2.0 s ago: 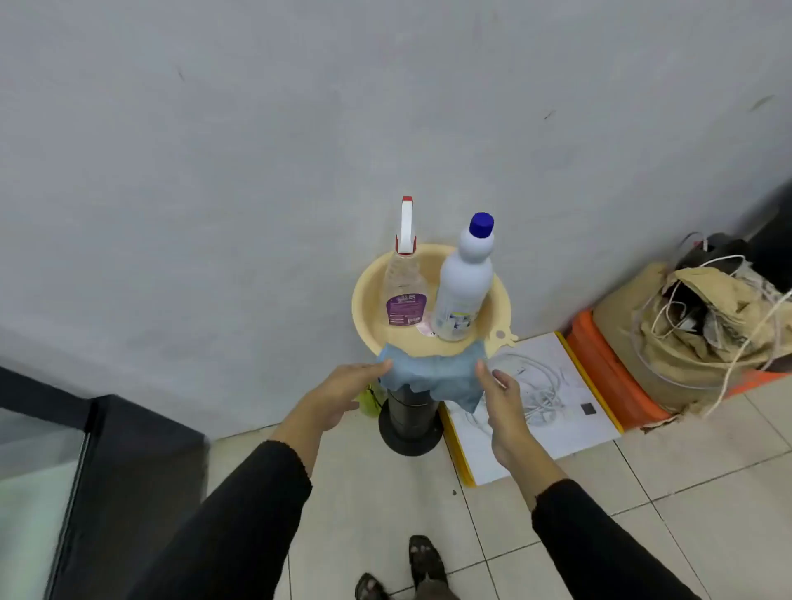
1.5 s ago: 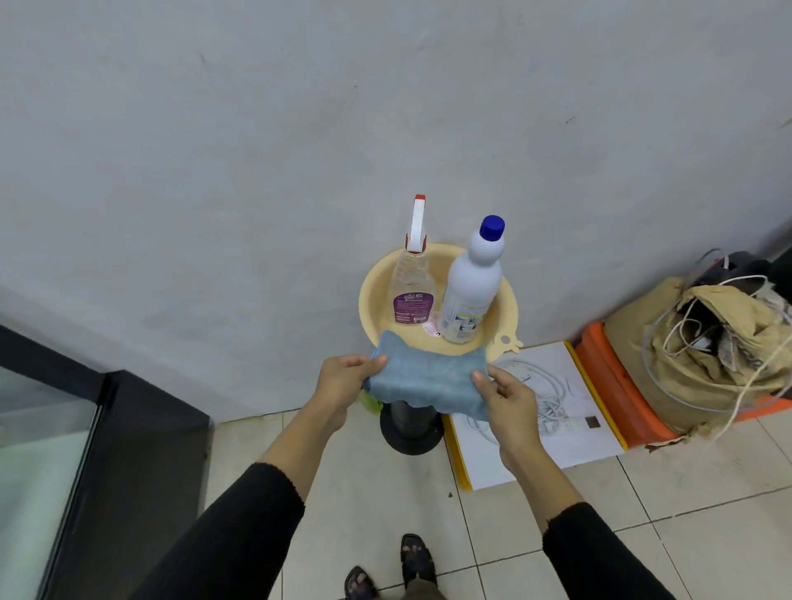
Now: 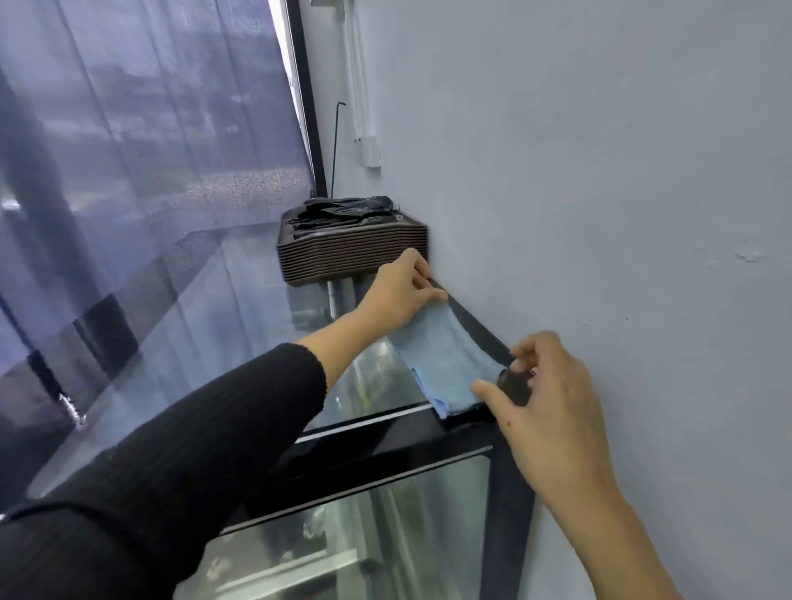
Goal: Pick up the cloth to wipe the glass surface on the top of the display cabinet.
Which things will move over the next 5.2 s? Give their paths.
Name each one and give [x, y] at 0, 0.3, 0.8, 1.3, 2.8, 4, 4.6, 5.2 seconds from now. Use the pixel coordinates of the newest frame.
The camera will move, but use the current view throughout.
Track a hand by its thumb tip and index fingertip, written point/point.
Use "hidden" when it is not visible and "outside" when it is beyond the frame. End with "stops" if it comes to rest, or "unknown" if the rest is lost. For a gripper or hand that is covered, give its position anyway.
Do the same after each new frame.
light blue cloth: [443, 356] [440, 362] [368, 381] [357, 383] [335, 302] [192, 426] [104, 491] [11, 490]
left hand: [446, 297]/[425, 281] [336, 306]/[335, 306] [169, 407]/[167, 378] [168, 409]/[171, 381] [184, 343]/[180, 329] outside/[0, 418] outside outside/[23, 396]
right hand: [477, 381]/[507, 361] [411, 321]/[419, 298] [338, 393]/[330, 371] [335, 383]/[327, 361] [313, 304]/[318, 293] [151, 445]/[174, 403] [46, 513]/[86, 450] outside/[3, 452]

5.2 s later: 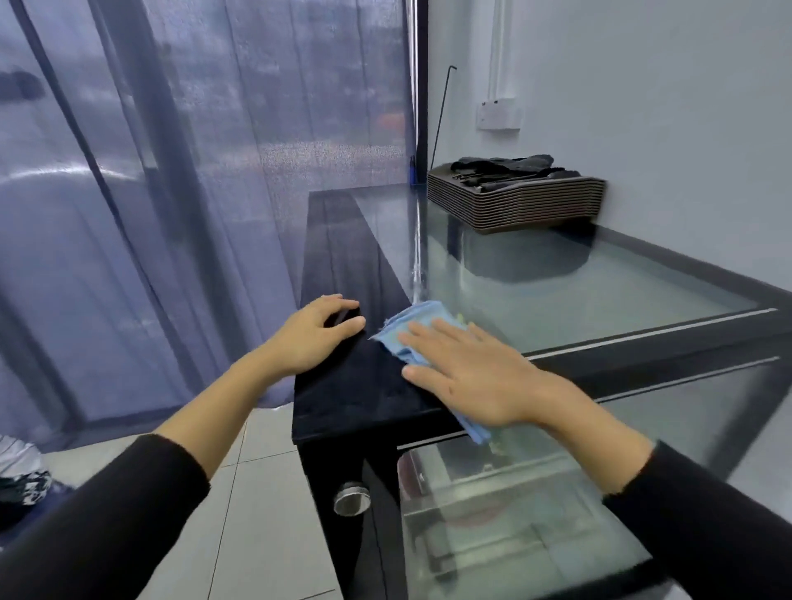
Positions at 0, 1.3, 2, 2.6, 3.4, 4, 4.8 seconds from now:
light blue cloth: [436, 359] [416, 365] [464, 356] [402, 294] [371, 283] [468, 264] [442, 240]
left hand: [362, 318]/[361, 302] [356, 276]/[385, 267] [369, 272]/[393, 266] [360, 236]/[383, 228] [399, 224]/[410, 229] [437, 225]/[455, 218] [381, 221]/[402, 217]
right hand: [411, 368]/[402, 335] [394, 348]/[417, 322] [433, 327]/[481, 338] [386, 277]/[422, 284] [368, 269]/[397, 262] [459, 255]/[480, 248] [427, 229]/[456, 235]

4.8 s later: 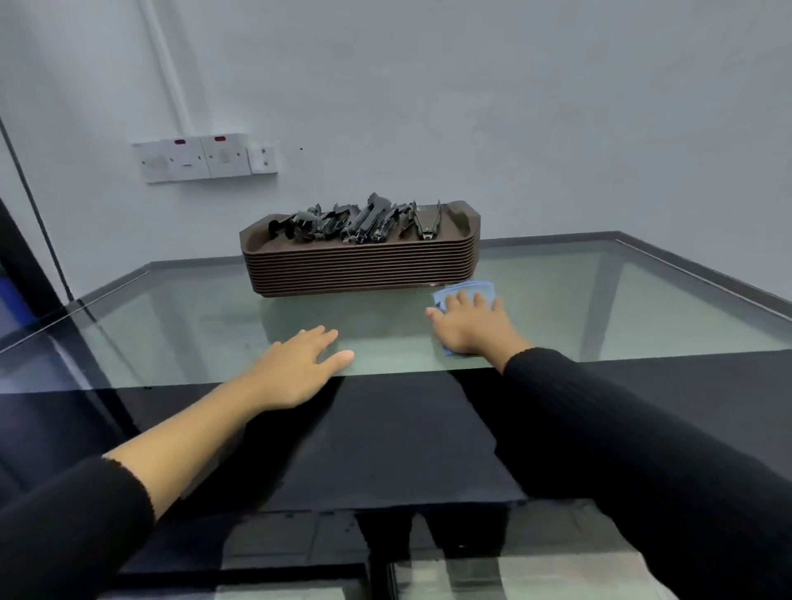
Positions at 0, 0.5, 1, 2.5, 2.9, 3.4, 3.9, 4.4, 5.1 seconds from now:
light blue cloth: [465, 312] [551, 361] [592, 373] [270, 391] [276, 342] [207, 322] [191, 297] [253, 271] [151, 301]
left hand: [350, 351]/[336, 328] [312, 407]/[316, 366] [315, 405]/[316, 367] [229, 342]/[232, 318] [195, 321]/[204, 310] [111, 306]/[117, 299] [108, 303]/[117, 296] [103, 302]/[113, 291] [71, 315]/[77, 305]
right hand: [432, 312]/[452, 300] [523, 358]/[533, 345] [556, 365]/[559, 355] [237, 396]/[254, 358] [232, 342]/[275, 329] [173, 319]/[209, 320] [166, 296]/[191, 288] [231, 274]/[255, 268] [140, 299]/[139, 292]

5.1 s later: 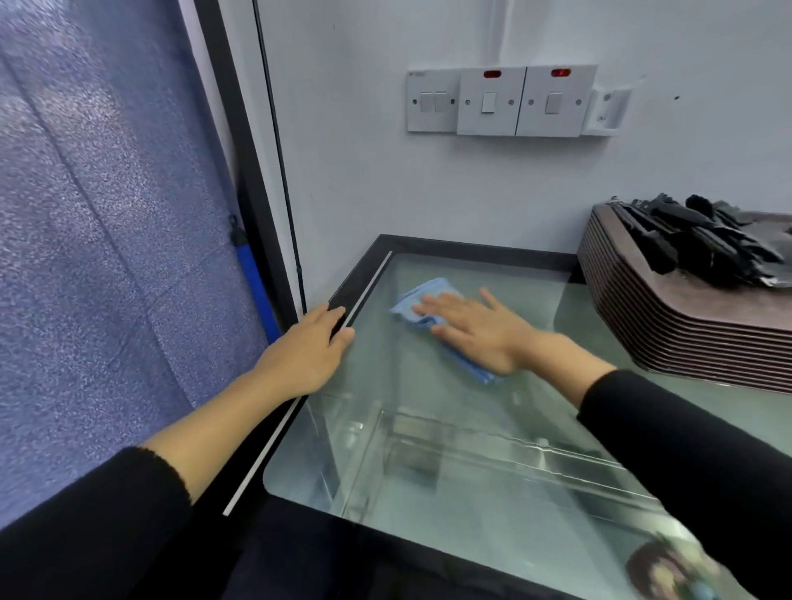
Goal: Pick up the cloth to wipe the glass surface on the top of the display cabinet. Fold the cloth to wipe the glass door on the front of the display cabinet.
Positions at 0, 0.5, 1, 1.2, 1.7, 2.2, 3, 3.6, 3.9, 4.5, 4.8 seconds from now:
light blue cloth: [443, 324] [438, 341] [402, 418] [480, 370] [521, 550] outside outside outside hidden outside outside
left hand: [349, 329]/[341, 306] [347, 330]/[341, 308] [332, 373]/[329, 340] [260, 521]/[268, 433] [204, 586]/[227, 485] [185, 585]/[216, 490] outside outside unknown
right hand: [437, 323]/[419, 303] [428, 343]/[420, 313] [384, 426]/[380, 374] [455, 372]/[462, 340] [481, 548]/[478, 464] outside/[255, 524] outside unknown

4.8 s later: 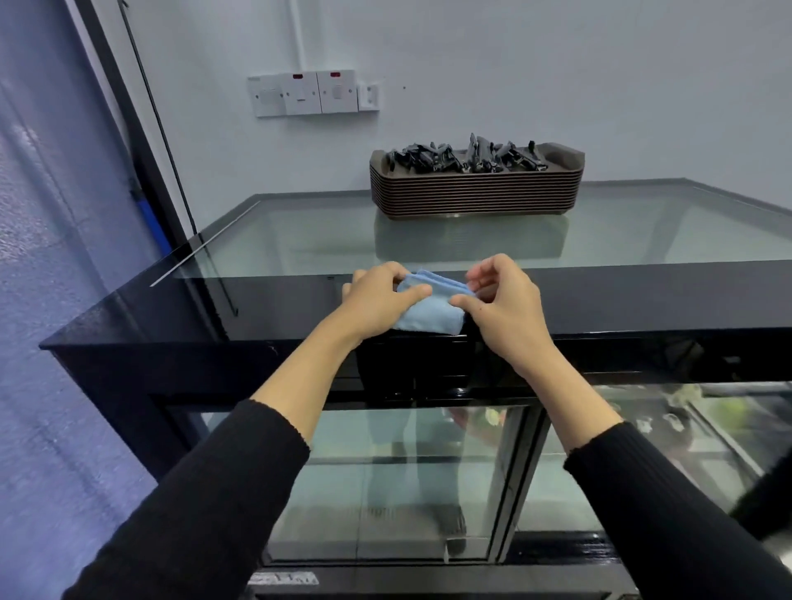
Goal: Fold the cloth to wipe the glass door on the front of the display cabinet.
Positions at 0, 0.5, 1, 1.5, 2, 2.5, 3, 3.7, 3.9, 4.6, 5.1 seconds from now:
light blue cloth: [432, 304] [359, 495] [384, 505] [393, 501] [267, 453] [245, 457] [295, 506] [301, 444] [372, 506] [412, 524] [436, 515]
left hand: [432, 285]/[418, 291] [349, 476]/[344, 450] [375, 490]/[371, 488] [372, 500]/[381, 490] [297, 459]/[275, 427] [275, 462]/[255, 434] [305, 513]/[316, 506] [324, 450]/[312, 428] [373, 517]/[389, 518] [403, 540]/[425, 532] [426, 523]/[449, 523]
right hand: [453, 298]/[469, 280] [390, 484]/[416, 463] [410, 486]/[408, 484] [406, 490]/[409, 491] [469, 481]/[495, 454] [471, 483]/[498, 460] [472, 497]/[493, 480] [473, 497]/[494, 474] [472, 497]/[495, 473] [478, 497]/[503, 474] [490, 510]/[513, 487]

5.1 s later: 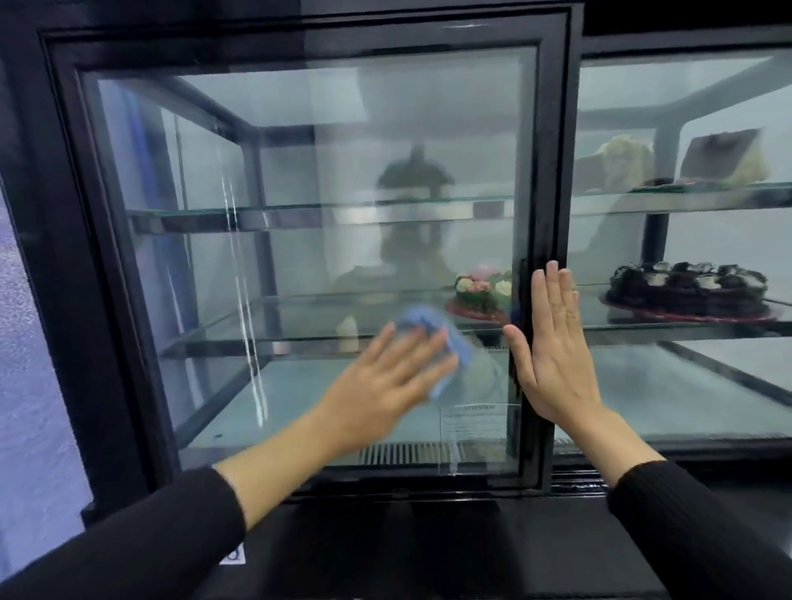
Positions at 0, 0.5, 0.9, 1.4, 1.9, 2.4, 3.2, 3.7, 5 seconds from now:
light blue cloth: [431, 346] [412, 232] [349, 482] [290, 483] [296, 381] [541, 197] [613, 190] [637, 292] [644, 380]
left hand: [417, 374]/[450, 346] [437, 264]/[432, 222] [343, 509]/[363, 472] [282, 508]/[296, 472] [320, 407]/[316, 370] [569, 224]/[566, 182] [633, 212]/[632, 161] [641, 325]/[671, 274] [643, 404]/[671, 366]
right hand: [511, 322]/[540, 271] [521, 394]/[541, 347] [424, 519]/[435, 464] [410, 508]/[406, 459] [415, 512]/[410, 460] [682, 289]/[702, 251] outside outside outside

